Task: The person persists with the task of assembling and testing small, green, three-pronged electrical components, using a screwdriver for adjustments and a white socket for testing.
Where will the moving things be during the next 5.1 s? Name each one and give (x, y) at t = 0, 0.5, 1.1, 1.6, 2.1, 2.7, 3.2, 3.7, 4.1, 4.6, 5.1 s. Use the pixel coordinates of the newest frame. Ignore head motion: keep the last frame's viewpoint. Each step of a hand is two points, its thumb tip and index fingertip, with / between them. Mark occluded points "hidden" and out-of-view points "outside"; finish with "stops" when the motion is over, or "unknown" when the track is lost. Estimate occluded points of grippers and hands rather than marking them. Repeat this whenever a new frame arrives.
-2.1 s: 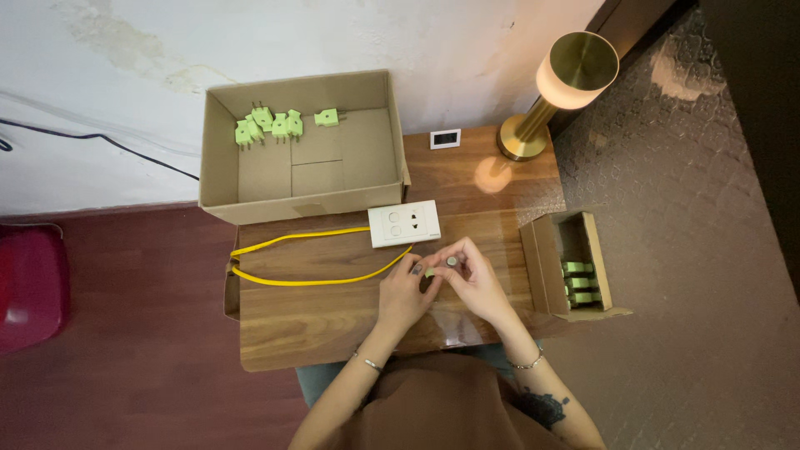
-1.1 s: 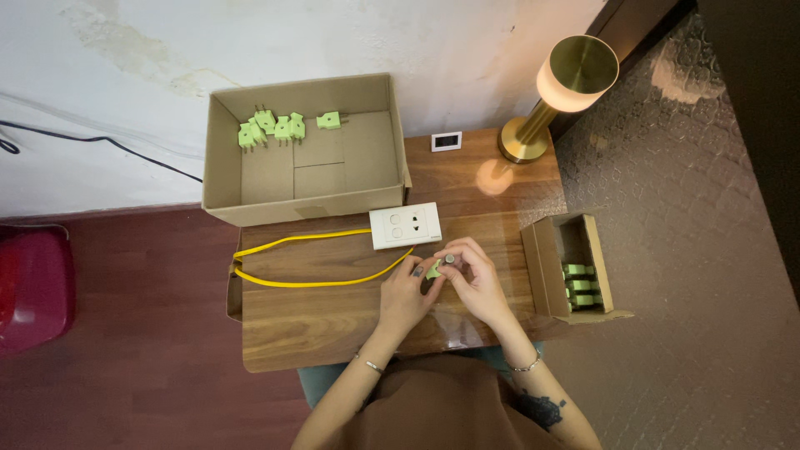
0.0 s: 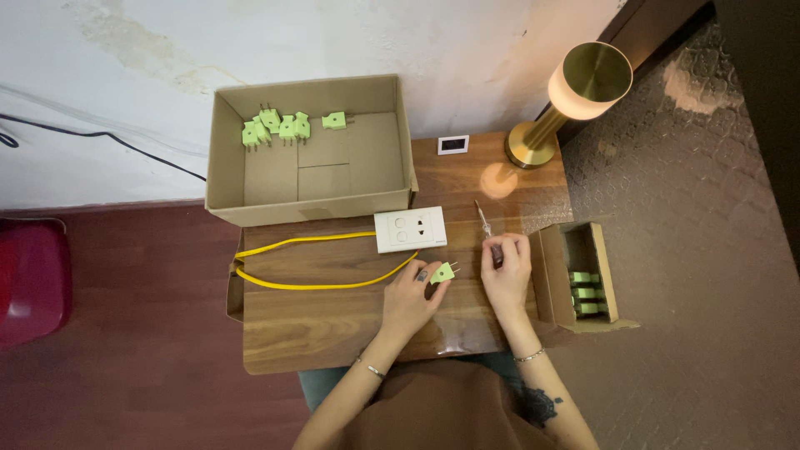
brass plug pin: (456, 270) (456, 269) (455, 284) stops
left hand: (447, 283)/(440, 266) (446, 282)/(439, 265) (443, 295)/(440, 276) (433, 299)/(432, 275) stops
right hand: (487, 246)/(489, 245) (485, 254)/(482, 246) (465, 271)/(455, 266) (446, 291)/(446, 275) (445, 296)/(442, 275) (447, 296)/(446, 276) (459, 273)/(457, 255) (460, 270)/(455, 268) (461, 273)/(457, 274) (461, 273)/(452, 262) (460, 273)/(451, 268)

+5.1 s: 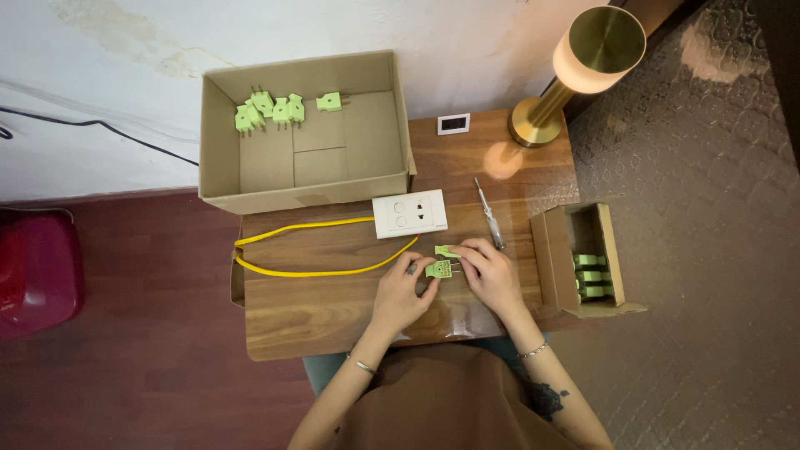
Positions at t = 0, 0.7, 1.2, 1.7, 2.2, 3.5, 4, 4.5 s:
green plug cover: (446, 250) (461, 238) stops
right hand: (461, 258)/(451, 253) (471, 250)/(465, 246) (470, 257)/(465, 247) (463, 265)/(460, 263) (465, 264)/(462, 263) (473, 257)/(472, 254) (459, 274)/(459, 267) (460, 273)/(459, 271)

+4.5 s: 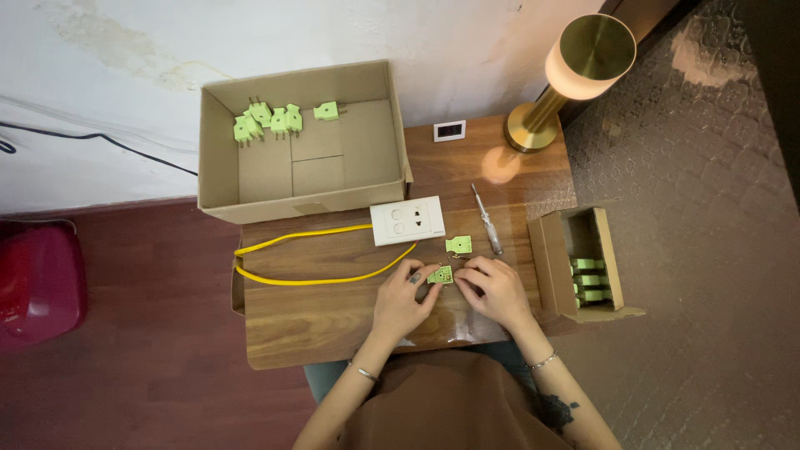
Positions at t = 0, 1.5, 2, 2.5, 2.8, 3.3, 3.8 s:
brass plug pin: (456, 276) (453, 259) stops
right hand: (458, 279)/(457, 277) (455, 275)/(451, 269) stops

